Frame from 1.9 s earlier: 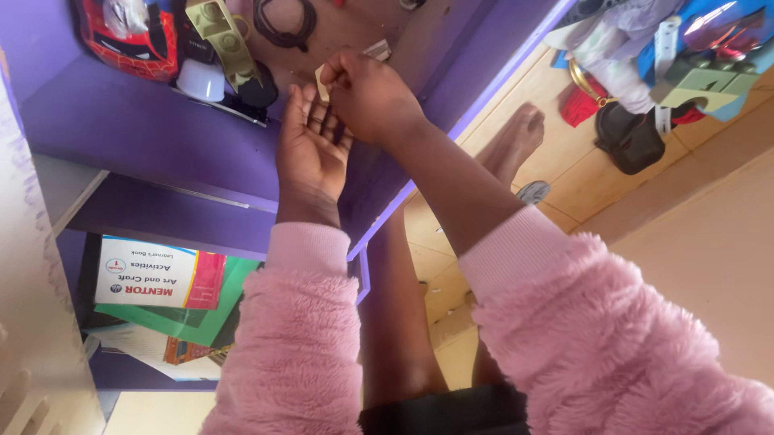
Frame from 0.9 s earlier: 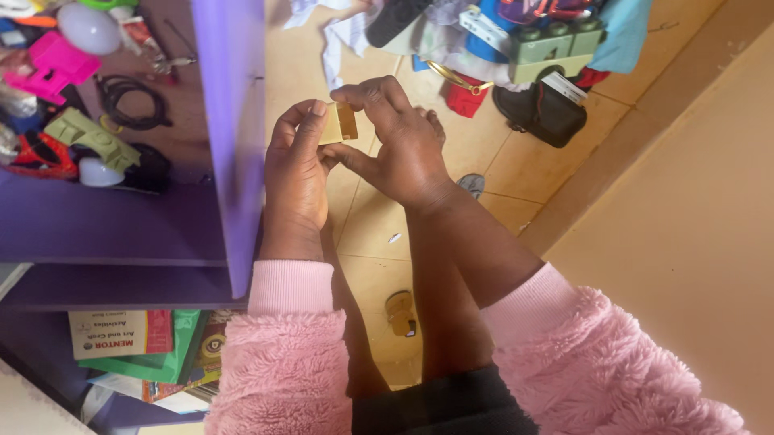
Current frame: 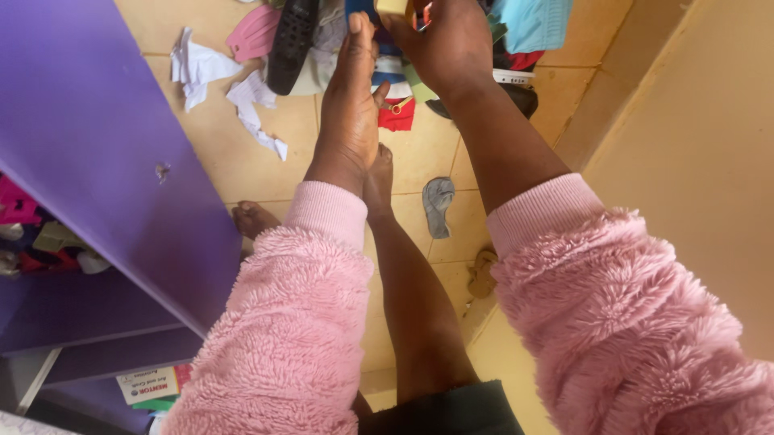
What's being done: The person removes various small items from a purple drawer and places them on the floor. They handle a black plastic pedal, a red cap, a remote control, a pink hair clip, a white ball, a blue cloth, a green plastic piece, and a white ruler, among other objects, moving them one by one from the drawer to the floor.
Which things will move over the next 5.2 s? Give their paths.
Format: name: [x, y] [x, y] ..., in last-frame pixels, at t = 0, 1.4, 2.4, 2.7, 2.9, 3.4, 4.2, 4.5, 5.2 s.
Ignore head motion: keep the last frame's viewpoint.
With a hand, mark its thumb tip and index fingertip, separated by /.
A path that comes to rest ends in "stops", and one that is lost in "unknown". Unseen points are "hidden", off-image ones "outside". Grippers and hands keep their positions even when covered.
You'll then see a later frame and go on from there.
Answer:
small yellow plastic block: [392, 6] hidden hidden hidden hidden [368, 9] stops
coiled black cable: [128, 210] [128, 210] [128, 210] [140, 216] [139, 218] [102, 249] [204, 199] [322, 130] [392, 81]
left hand: [350, 29]/[357, 14] [249, 192]/[243, 164] [80, 287]/[74, 278] [95, 268]/[85, 261] [88, 270]/[92, 257] [52, 315]/[37, 301] [105, 284]/[103, 261] [277, 168]/[261, 131] [355, 80]/[355, 75]
right hand: [387, 19]/[420, 4] [256, 173]/[230, 155] [44, 253]/[60, 243] [80, 241]/[73, 224] [83, 260]/[75, 239] [36, 290]/[41, 275] [160, 225]/[169, 215] [324, 145]/[328, 142] [425, 79]/[429, 79]

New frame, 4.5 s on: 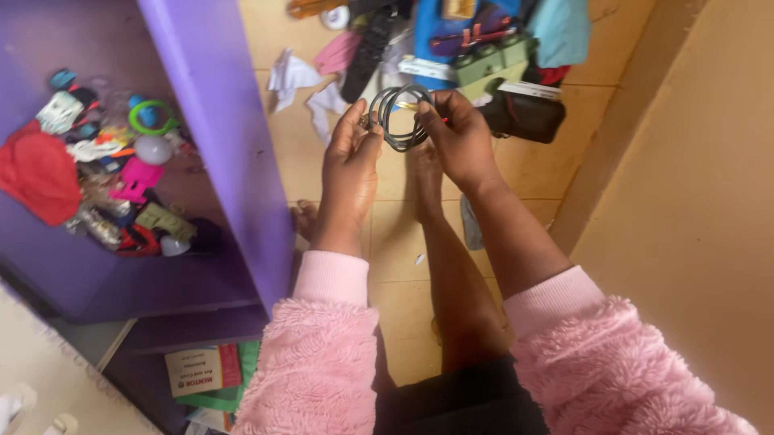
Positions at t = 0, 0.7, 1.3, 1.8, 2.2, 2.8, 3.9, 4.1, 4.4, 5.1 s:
coiled black cable: [400, 117] [459, 84] [469, 68] [453, 64] stops
clear plastic toy with green ring: [145, 115] [145, 115] [145, 115] [145, 115] [145, 115] [145, 115] [200, 181] [185, 177] [204, 174] [147, 205]
left hand: [382, 128]/[368, 101] [441, 68]/[430, 74] [427, 70]/[423, 73] [392, 164]/[405, 157] [194, 214]/[225, 237] [64, 216]/[73, 201] [158, 196]/[127, 190] [141, 204]/[109, 213] [138, 206]/[148, 203] [37, 296]/[38, 281]
right hand: [423, 109]/[422, 110] [493, 73]/[494, 76] [490, 77]/[506, 61] [431, 129]/[430, 144] [211, 176]/[243, 198] [84, 179]/[79, 162] [142, 185]/[139, 176] [137, 171]/[131, 161] [145, 175]/[142, 163] [23, 230]/[55, 228]

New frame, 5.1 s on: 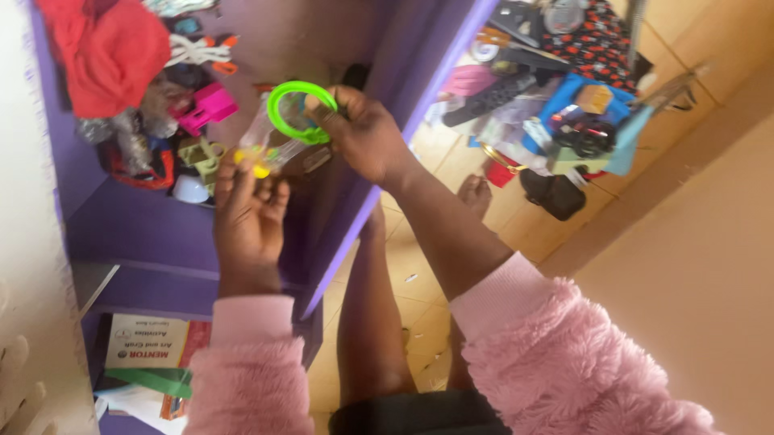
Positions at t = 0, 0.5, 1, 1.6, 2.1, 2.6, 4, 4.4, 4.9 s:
clear plastic toy with green ring: [285, 124] [477, 145] [580, 171] [585, 196] [570, 201] [562, 204] [560, 188] stops
left hand: [244, 170]/[238, 154] [455, 174]/[441, 153] [585, 171]/[568, 155] [583, 200]/[570, 180] [586, 204]/[561, 179] [582, 207]/[568, 191] [284, 141]/[288, 143] [253, 132]/[248, 123] [266, 126]/[271, 117]
right hand: [312, 109]/[313, 118] [567, 141]/[536, 146] [658, 179]/[633, 174] [646, 209]/[634, 200] [608, 213]/[603, 205] [607, 207]/[608, 203] [309, 104]/[302, 112] [306, 112]/[307, 104] [271, 133]/[282, 123]

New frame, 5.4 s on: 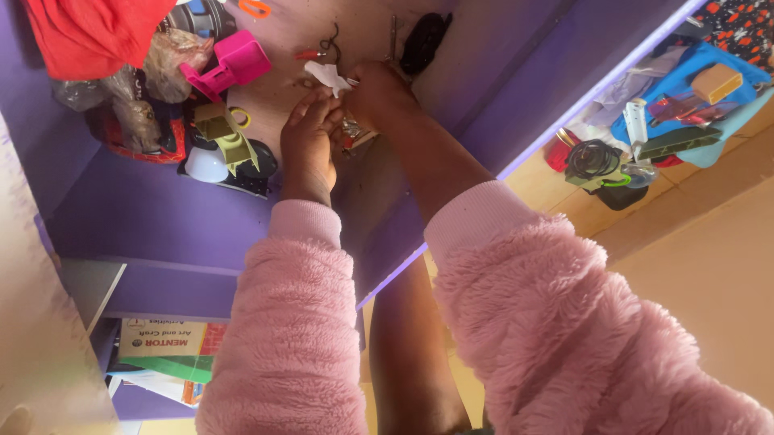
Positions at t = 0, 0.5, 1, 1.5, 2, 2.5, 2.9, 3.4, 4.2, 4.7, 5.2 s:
crumpled white paper and foil wrapper: [335, 91] [335, 104] [443, 95] [670, 100] [690, 93] [696, 101] [681, 114] hidden hidden hidden hidden
red cloth: [97, 33] [97, 33] [97, 33] [97, 33] [97, 33] [97, 33] [97, 33] [97, 33] [97, 33] [97, 33] outside
left hand: [323, 99]/[324, 90] [302, 116]/[321, 111] [409, 91]/[427, 108] [716, 104]/[705, 91] [721, 102]/[727, 80] [747, 104]/[746, 83] [742, 117]/[714, 94] [688, 137]/[672, 124] [409, 112]/[428, 92] outside [201, 18]/outside
right hand: [341, 97]/[347, 88] [354, 110]/[354, 102] [525, 115]/[495, 111] [744, 106]/[715, 104] [772, 94]/[748, 93] outside/[766, 104] [743, 121]/[744, 112] [763, 127]/[747, 129] [515, 60]/[485, 120] outside outside

